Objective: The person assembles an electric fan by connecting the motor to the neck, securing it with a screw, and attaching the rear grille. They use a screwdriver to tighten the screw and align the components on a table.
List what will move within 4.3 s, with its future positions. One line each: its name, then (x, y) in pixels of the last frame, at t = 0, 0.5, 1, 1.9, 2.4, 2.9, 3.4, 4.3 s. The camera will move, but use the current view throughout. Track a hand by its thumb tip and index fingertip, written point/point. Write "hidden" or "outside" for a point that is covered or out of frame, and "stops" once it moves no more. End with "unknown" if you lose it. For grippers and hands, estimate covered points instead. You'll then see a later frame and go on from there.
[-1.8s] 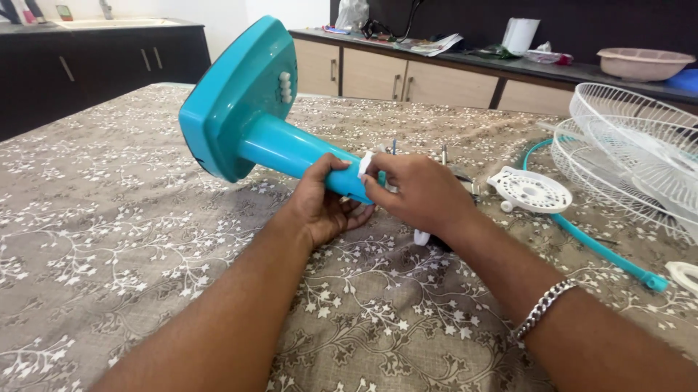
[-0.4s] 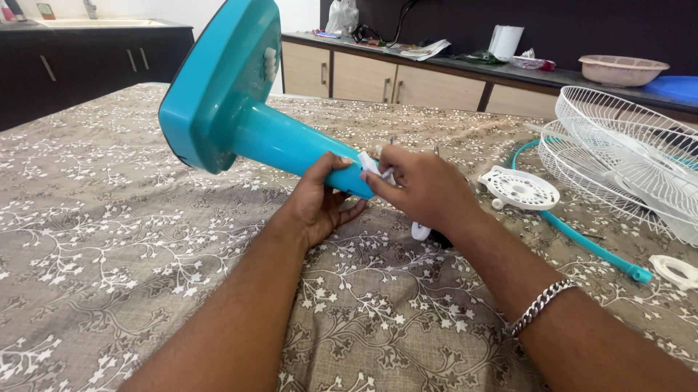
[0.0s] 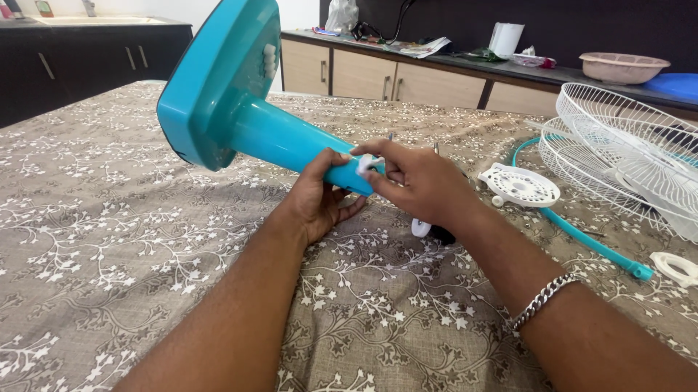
left hand: (341, 156)/(351, 160) (342, 157)/(350, 161) (345, 157)/(352, 162) (320, 131)/(351, 154) (316, 131)/(350, 154) (314, 132)/(347, 154) (315, 132)/(347, 153) (333, 143)/(350, 162)
right hand: (368, 180)/(365, 154) (371, 176)/(369, 164) (361, 178)/(379, 168) (357, 193)/(360, 175) (358, 183)/(378, 166) (394, 151)/(390, 147) (411, 143)/(395, 145) (396, 137)/(387, 127)

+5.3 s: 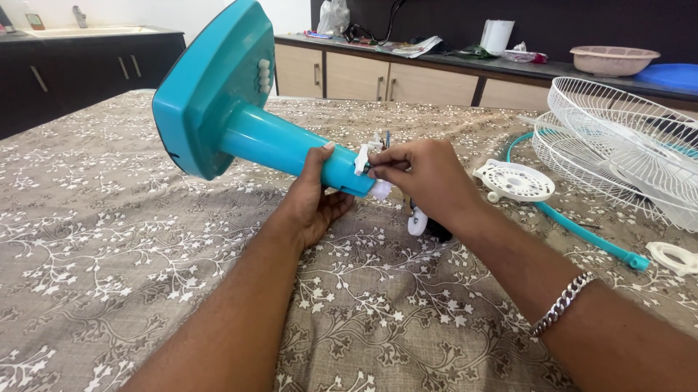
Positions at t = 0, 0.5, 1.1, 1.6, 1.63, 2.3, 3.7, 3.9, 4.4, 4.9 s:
right hand: (376, 172)/(370, 158) (374, 179)/(373, 168) (372, 179)/(373, 169) (372, 179)/(371, 166) (372, 180)/(370, 165) (375, 177)/(371, 167) (372, 180)/(386, 178) (371, 181)/(374, 165) (373, 174)/(367, 162) (370, 182)/(377, 166)

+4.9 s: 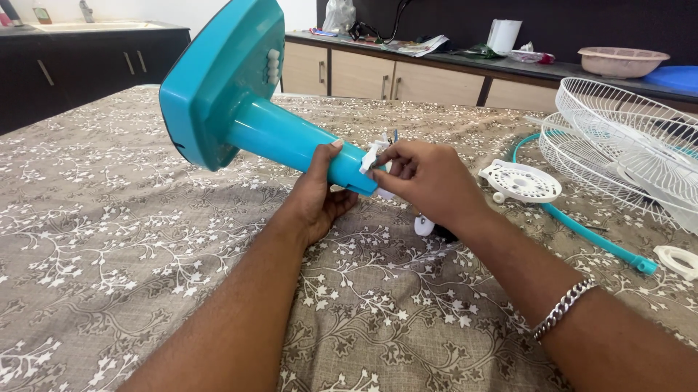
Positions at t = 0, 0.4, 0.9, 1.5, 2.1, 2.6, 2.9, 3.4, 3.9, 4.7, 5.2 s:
teal fan stand with base: (252, 118) (252, 117) (254, 119) (254, 119) (254, 121) (255, 121) (257, 120) (254, 116) (247, 115) (206, 53) (199, 116)
metal fan motor: (440, 230) (440, 230) (440, 230) (440, 230) (440, 230) (440, 230) (440, 230) (450, 201) (448, 181) (448, 175) (450, 181)
left hand: (336, 144)/(353, 164) (337, 144)/(354, 163) (337, 145)/(354, 163) (338, 144)/(356, 163) (339, 145)/(356, 162) (341, 144)/(356, 163) (341, 145)/(357, 161) (369, 169)/(360, 156) (373, 172)/(336, 137) (383, 81)/(306, 70) (357, 119)/(302, 124)
right hand: (375, 180)/(383, 164) (374, 178)/(382, 160) (371, 185)/(384, 163) (373, 181)/(382, 161) (379, 175)/(382, 159) (382, 171)/(385, 164) (384, 172)/(386, 163) (398, 179)/(409, 134) (440, 232)/(456, 151) (482, 130)/(489, 100) (446, 130)/(428, 152)

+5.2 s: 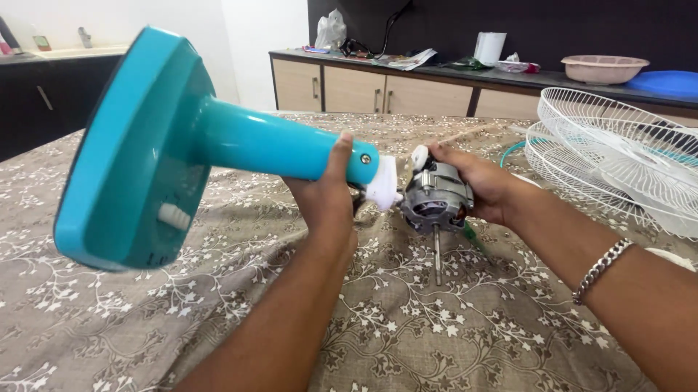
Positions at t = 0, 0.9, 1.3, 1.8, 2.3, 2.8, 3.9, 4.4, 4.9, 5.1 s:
teal fan stand with base: (196, 139) (210, 164) stops
metal fan motor: (436, 196) (420, 215) stops
green screwdriver: (472, 236) (477, 235) (461, 132) (367, 147) (361, 157) (364, 157) (350, 162) stops
left hand: (346, 138)/(295, 143) (341, 163)/(334, 169) (338, 167)/(334, 169) stops
right hand: (435, 145)/(419, 167) (464, 224)/(462, 210) (462, 131)/(456, 136) (397, 121)/(387, 123) (381, 133)/(376, 116) (387, 130)/(383, 109) (383, 140)/(376, 97) (375, 134)/(370, 98) (375, 136)/(370, 92) (370, 138)/(369, 92)

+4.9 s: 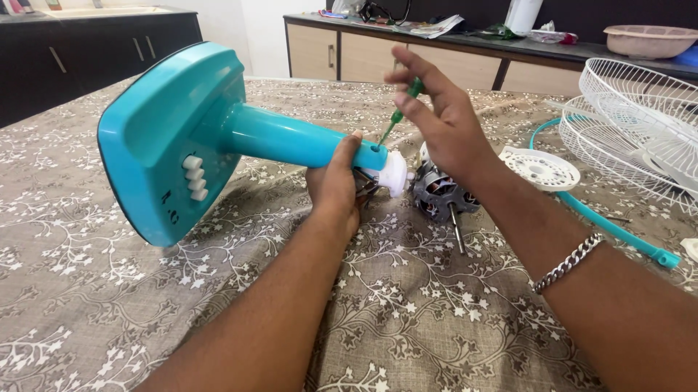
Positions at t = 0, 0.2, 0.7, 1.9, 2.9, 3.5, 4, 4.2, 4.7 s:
right hand: (400, 101)/(397, 48) (394, 103)/(396, 49) (398, 99)/(408, 38) (404, 105)/(411, 43) (397, 101)/(400, 53) (418, 101)/(418, 53) (393, 106)/(397, 67) (415, 104)/(419, 53) (412, 108)/(421, 53)

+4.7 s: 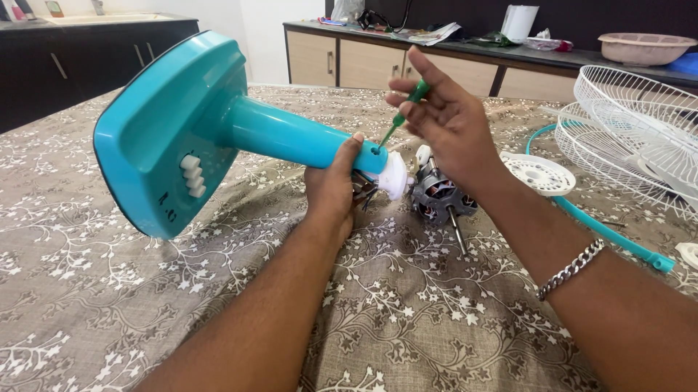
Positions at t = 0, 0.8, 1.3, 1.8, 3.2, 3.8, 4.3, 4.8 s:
right hand: (409, 114)/(417, 60) (413, 112)/(423, 56) (408, 106)/(417, 44) (392, 114)/(399, 67) (407, 108)/(412, 57) (412, 111)/(411, 58) (415, 111)/(416, 65) (392, 112)/(400, 67)

